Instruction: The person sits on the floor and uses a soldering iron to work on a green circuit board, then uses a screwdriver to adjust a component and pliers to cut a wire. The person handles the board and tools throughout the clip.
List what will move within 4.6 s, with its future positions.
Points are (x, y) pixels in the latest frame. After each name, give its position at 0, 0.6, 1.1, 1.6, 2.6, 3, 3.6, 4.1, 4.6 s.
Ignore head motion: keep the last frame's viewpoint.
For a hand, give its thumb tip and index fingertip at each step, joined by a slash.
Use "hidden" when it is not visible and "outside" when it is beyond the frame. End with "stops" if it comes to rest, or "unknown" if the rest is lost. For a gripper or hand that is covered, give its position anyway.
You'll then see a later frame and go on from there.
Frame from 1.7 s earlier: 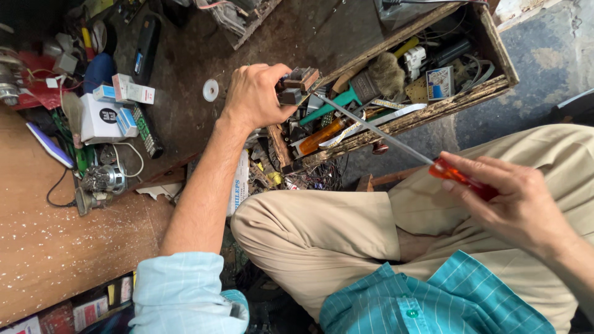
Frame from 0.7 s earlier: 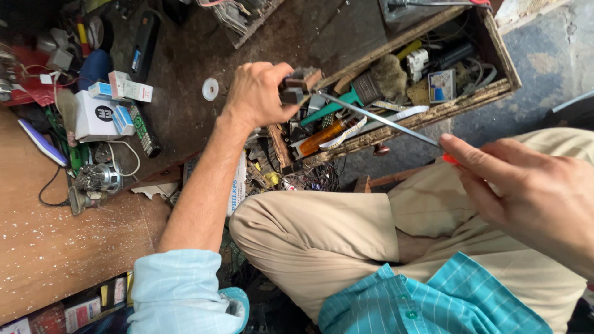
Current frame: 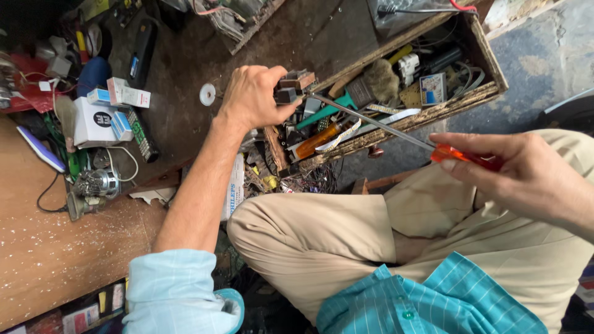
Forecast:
green circuit board with transformer: (294, 87) (293, 87) (293, 82) (294, 82) (292, 76) (292, 84) (285, 95) (247, 91) (241, 93)
long red-handled screwdriver: (413, 141) (408, 130) (404, 138) (395, 147) (371, 166) (394, 169) (489, 170) (492, 147) (454, 153)
left hand: (295, 98)/(282, 87) (295, 100)/(280, 86) (293, 96)/(280, 86) (293, 94)/(281, 82) (291, 93)/(280, 82) (288, 94)/(283, 83) (284, 96)/(280, 85) (265, 96)/(247, 70) (254, 99)/(238, 76)
right hand: (455, 171)/(439, 140) (456, 173)/(428, 134) (441, 162)/(433, 145) (432, 169)/(417, 154) (407, 187)/(384, 179) (434, 207)/(420, 188) (533, 206)/(529, 172) (534, 173)/(531, 139) (499, 174)/(490, 139)

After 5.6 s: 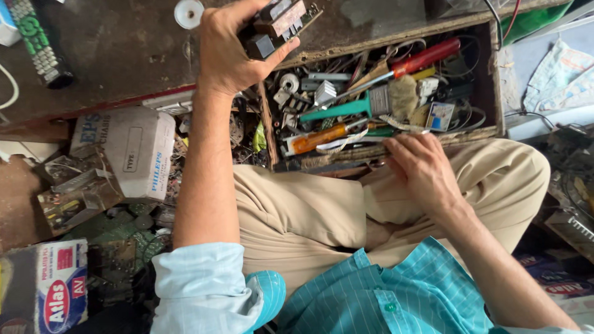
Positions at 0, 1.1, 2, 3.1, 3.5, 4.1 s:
green circuit board with transformer: (278, 26) (268, 36) (271, 25) (252, 19) (253, 22) (258, 22)
red-handled wire cutter pliers: hidden hidden (502, 60) (447, 57) (416, 45) (407, 50)
left hand: (290, 43)/(280, 8) (282, 42)/(273, 10) (285, 33)/(270, 5) (271, 30)/(257, 3) (272, 31)/(258, 4) (274, 30)/outside
right hand: (388, 160)/(387, 138) outside (510, 87)/(480, 60) (452, 86)/(426, 51) (410, 67)/(407, 47) (402, 77)/(402, 47)

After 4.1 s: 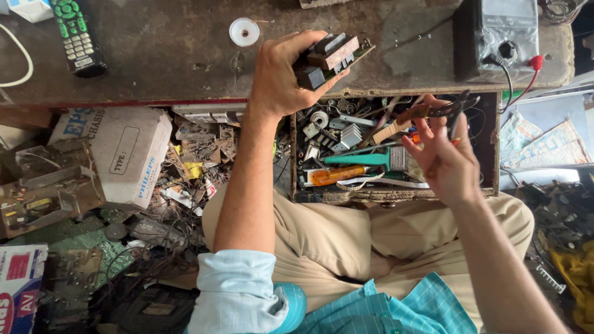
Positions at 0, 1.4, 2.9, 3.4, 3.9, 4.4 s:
green circuit board with transformer: (329, 60) (351, 77) (342, 85) (359, 107) (347, 76) (348, 76)
red-handled wire cutter pliers: (445, 108) (414, 86) (410, 89) (417, 82) (479, 116) (463, 102)
left hand: (342, 70)/(332, 39) (343, 79)/(345, 57) (349, 93)/(351, 71) (352, 104)/(355, 88) (348, 81)/(345, 56) (353, 79)/(346, 56)
right hand: (438, 130)/(441, 104) (422, 118)/(419, 68) (421, 101)/(421, 70) (420, 90)/(408, 113) (469, 117)/(471, 105) (464, 125)/(475, 64)

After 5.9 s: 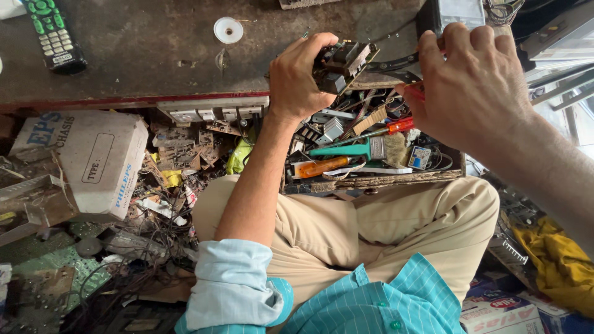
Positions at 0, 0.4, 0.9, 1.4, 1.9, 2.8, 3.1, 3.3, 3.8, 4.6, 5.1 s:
green circuit board with transformer: (343, 64) (342, 65) (338, 65) (336, 65) (336, 65) (330, 62) (331, 64) (331, 65) (333, 61) stops
red-handled wire cutter pliers: (408, 71) (405, 69) (395, 64) (399, 64) (401, 67) (388, 53) (401, 53) (402, 57) (392, 63) stops
left hand: (335, 72)/(334, 40) (337, 71)/(335, 41) (335, 72)/(333, 49) (332, 63)/(330, 47) (336, 62)/(330, 47) (339, 62)/(326, 47) (338, 60)/(324, 47) (338, 62)/(325, 49) (331, 57)/(323, 42) (333, 52)/(324, 41) (335, 53)/(323, 41)
right hand: (406, 97)/(433, 33) (404, 93)/(432, 32) (397, 81)/(418, 30) (405, 77)/(434, 47) (399, 80)/(417, 63) (420, 54)/(400, 14) (420, 68)/(416, 13) (411, 79)/(414, 27) (396, 87)/(412, 39) (395, 85)/(422, 38) (391, 86)/(418, 41)

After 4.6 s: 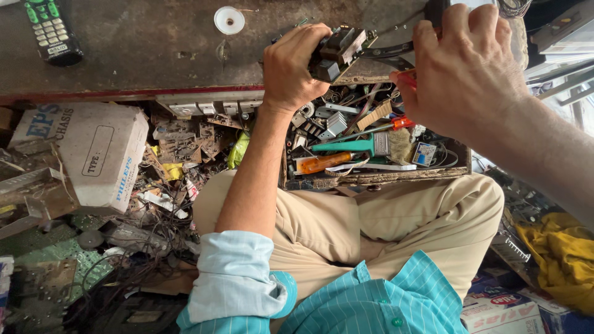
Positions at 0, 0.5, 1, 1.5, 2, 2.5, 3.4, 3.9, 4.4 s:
green circuit board with transformer: (339, 52) (338, 52) (337, 53) (337, 57) (340, 60) (341, 61) (324, 47) (343, 48) (349, 43)
red-handled wire cutter pliers: (401, 56) (397, 55) (399, 58) (400, 62) (404, 68) (404, 67) (425, 135) (427, 74) (413, 55)
left hand: (338, 46)/(329, 34) (340, 47)/(328, 34) (338, 46)/(327, 35) (341, 53)/(327, 37) (343, 54)/(329, 42) (341, 59)/(334, 42) (330, 51)/(322, 26) (341, 38)/(330, 32) (344, 39)/(336, 24)
right hand: (402, 81)/(431, 32) (398, 82)/(427, 35) (397, 82)/(429, 41) (405, 83)/(428, 49) (412, 85)/(423, 71) (423, 76)/(423, 36) (431, 157)/(445, 96) (422, 104)/(459, 35) (407, 82)/(452, 14)

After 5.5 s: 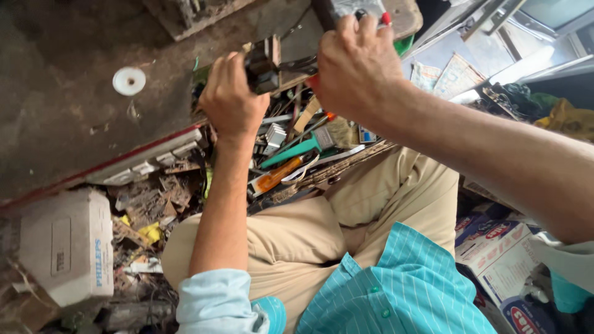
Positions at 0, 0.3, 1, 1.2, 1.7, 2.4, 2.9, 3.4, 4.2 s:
green circuit board with transformer: (261, 67) (263, 70) (266, 70) (256, 64) (237, 53) (245, 56) (253, 54) (254, 67) (239, 58)
red-handled wire cutter pliers: (309, 68) (315, 72) (318, 73) (330, 96) (354, 77) (315, 58) (321, 97) (315, 129) (315, 129)
left hand: (258, 59)/(241, 52) (261, 60)/(243, 57) (262, 61)/(244, 56) (254, 55)/(239, 51) (245, 56)/(224, 42) (245, 52)/(229, 45) (250, 58)/(236, 50) (251, 71)/(236, 66) (247, 71)/(235, 46)
right hand: (309, 81)/(345, 48) (321, 86)/(346, 72) (323, 87)/(344, 93) (317, 86)/(327, 106) (359, 93)/(371, 92) (333, 79)/(327, 19) (325, 111)/(324, 65) (286, 70)/(276, 41) (253, 62)/(236, 29)

